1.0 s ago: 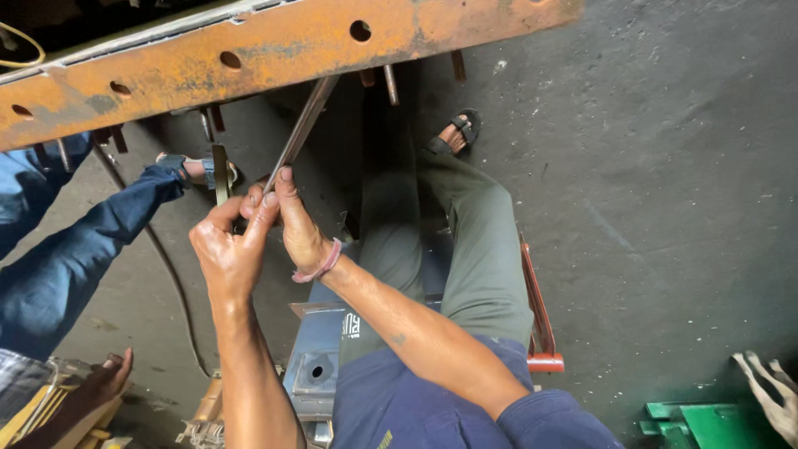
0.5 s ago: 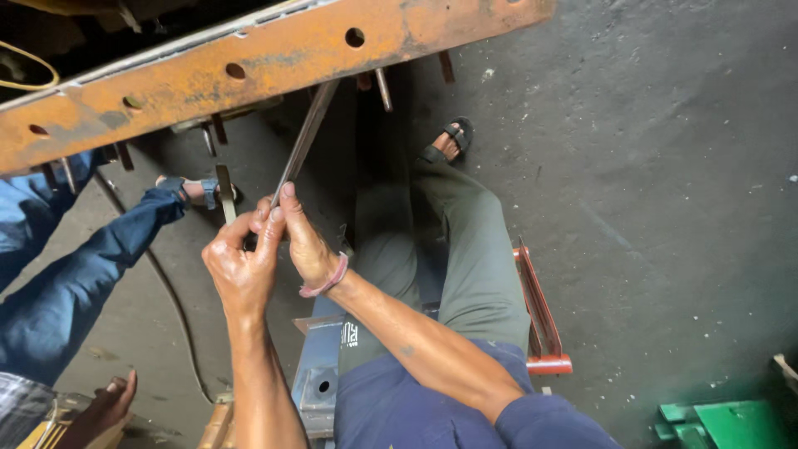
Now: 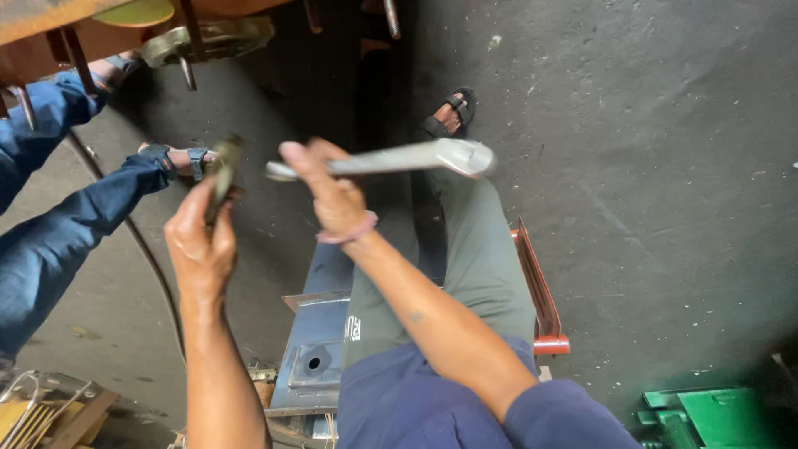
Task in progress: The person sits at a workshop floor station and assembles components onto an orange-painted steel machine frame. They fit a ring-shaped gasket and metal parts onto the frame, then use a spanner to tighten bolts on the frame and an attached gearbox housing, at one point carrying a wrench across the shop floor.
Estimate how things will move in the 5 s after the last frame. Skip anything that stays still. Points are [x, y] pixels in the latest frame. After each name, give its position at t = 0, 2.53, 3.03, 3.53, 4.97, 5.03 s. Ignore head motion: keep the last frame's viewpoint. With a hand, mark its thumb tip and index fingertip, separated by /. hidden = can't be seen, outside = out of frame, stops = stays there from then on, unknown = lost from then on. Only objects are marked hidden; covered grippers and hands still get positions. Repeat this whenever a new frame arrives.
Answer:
steel ring spanner: [380, 160] hidden hidden [441, 47] [444, 232] [437, 303]
brass-coloured clamp ring: [224, 175] [338, 26] hidden hidden hidden hidden
tan ring gasket: hidden hidden hidden hidden [303, 162] [362, 119]
left hand: [229, 198]/[223, 174] [288, 34]/outside [290, 34]/[279, 18] [328, 83]/[310, 67] [330, 202]/[326, 183] [373, 167]/[369, 145]

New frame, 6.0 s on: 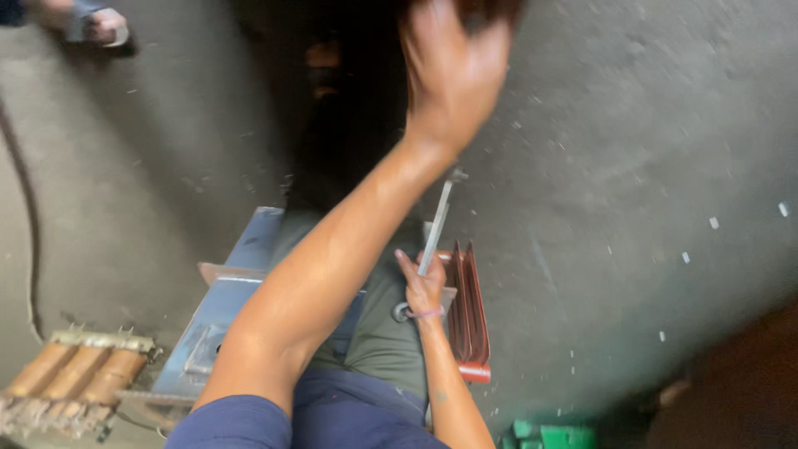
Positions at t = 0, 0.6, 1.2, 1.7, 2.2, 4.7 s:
steel ring spanner: [435, 237] [406, 200] [331, 194] [308, 185] [303, 153] [284, 53]
brass-coloured clamp ring: outside outside [261, 6] outside [33, 75] hidden
left hand: [488, 31]/[485, 20] outside [250, 11]/outside outside [13, 71]/outside outside
right hand: [398, 256]/[416, 264] [369, 213]/[387, 242] [293, 207]/[306, 238] [273, 201]/[291, 230] [243, 168]/[265, 186] [345, 11]/[338, 15]

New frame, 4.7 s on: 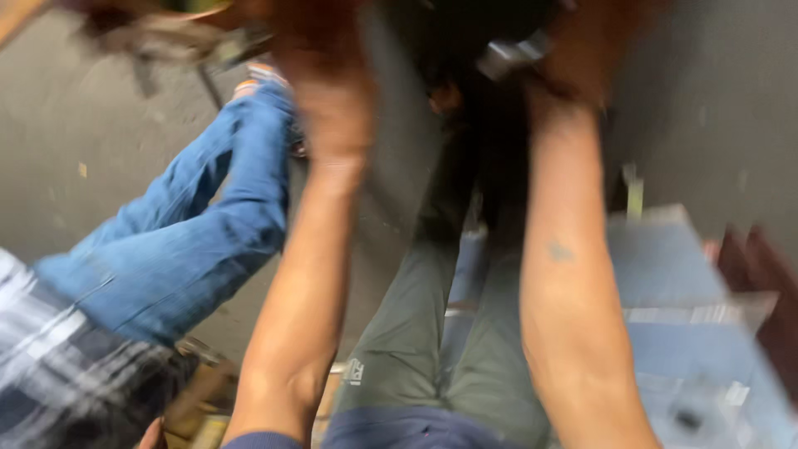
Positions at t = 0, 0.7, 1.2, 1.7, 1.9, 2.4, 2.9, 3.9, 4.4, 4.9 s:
steel ring spanner: [524, 52] outside [523, 96] [463, 90] [515, 151] [643, 175] [661, 165] [612, 164] [591, 143] [592, 182]
brass-coloured clamp ring: [248, 28] [248, 28] [248, 28] [248, 28] [248, 28] hidden hidden hidden [263, 173] [331, 129]
tan ring gasket: hidden hidden hidden [122, 100] [245, 160] hidden hidden outside stops
right hand: outside outside [465, 109]/[478, 136] [409, 140]/[428, 161] [456, 182]/[484, 206] [567, 199]/[595, 227] [590, 199]/[610, 217] [564, 204]/[599, 218] [540, 195]/[576, 209] [546, 220]/[583, 238]

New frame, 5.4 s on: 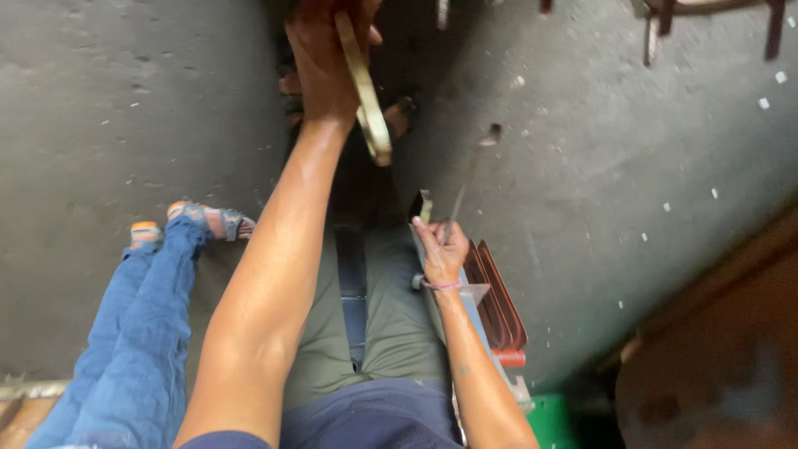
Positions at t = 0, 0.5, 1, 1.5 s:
steel ring spanner: [458, 206] [383, 173] [327, 231] [276, 230]
brass-coloured clamp ring: [364, 87] [263, 192] [184, 213] [135, 169]
left hand: outside/[368, 4] [210, 163]/[198, 122] [131, 201]/[151, 188] [47, 151]/[67, 131]
right hand: [417, 219]/[435, 236] [348, 197]/[344, 214] [285, 239]/[296, 257] [233, 220]/[242, 243]

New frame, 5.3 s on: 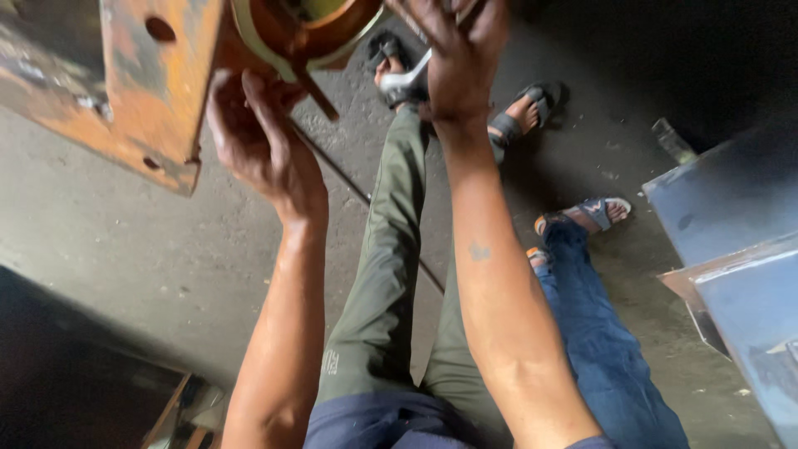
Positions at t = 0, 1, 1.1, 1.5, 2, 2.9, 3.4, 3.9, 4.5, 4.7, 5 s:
steel ring spanner: [421, 65] [341, 205] [271, 258] [275, 258] [258, 253] [301, 238] [337, 225] outside hidden hidden hidden
brass-coloured clamp ring: [309, 27] hidden hidden hidden hidden hidden outside outside hidden hidden hidden
left hand: [260, 77]/[252, 64] [348, 215]/[344, 208] [341, 210]/[340, 203] [338, 215]/[340, 207] [323, 209]/[325, 201] [328, 205]/[329, 197] [352, 236]/[365, 227] [707, 57]/[626, 78] unknown
right hand: outside outside outside outside [401, 136]/[445, 99] [456, 152]/[469, 127] [395, 262]/[413, 244] outside unknown

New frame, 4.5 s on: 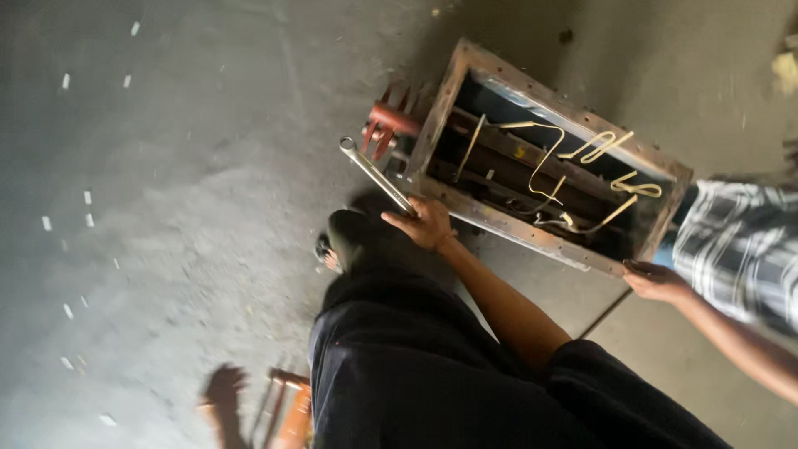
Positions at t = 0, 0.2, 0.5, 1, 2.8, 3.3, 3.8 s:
steel ring spanner: [384, 183] [374, 130] [361, 61] [385, 49] outside outside outside
left hand: [213, 364]/[223, 346] [15, 240]/[25, 226] [148, 145]/[156, 146] outside unknown
right hand: [384, 217]/[406, 219] [369, 162]/[386, 173] [344, 87]/[367, 110] [356, 42]/[352, 77] outside outside outside

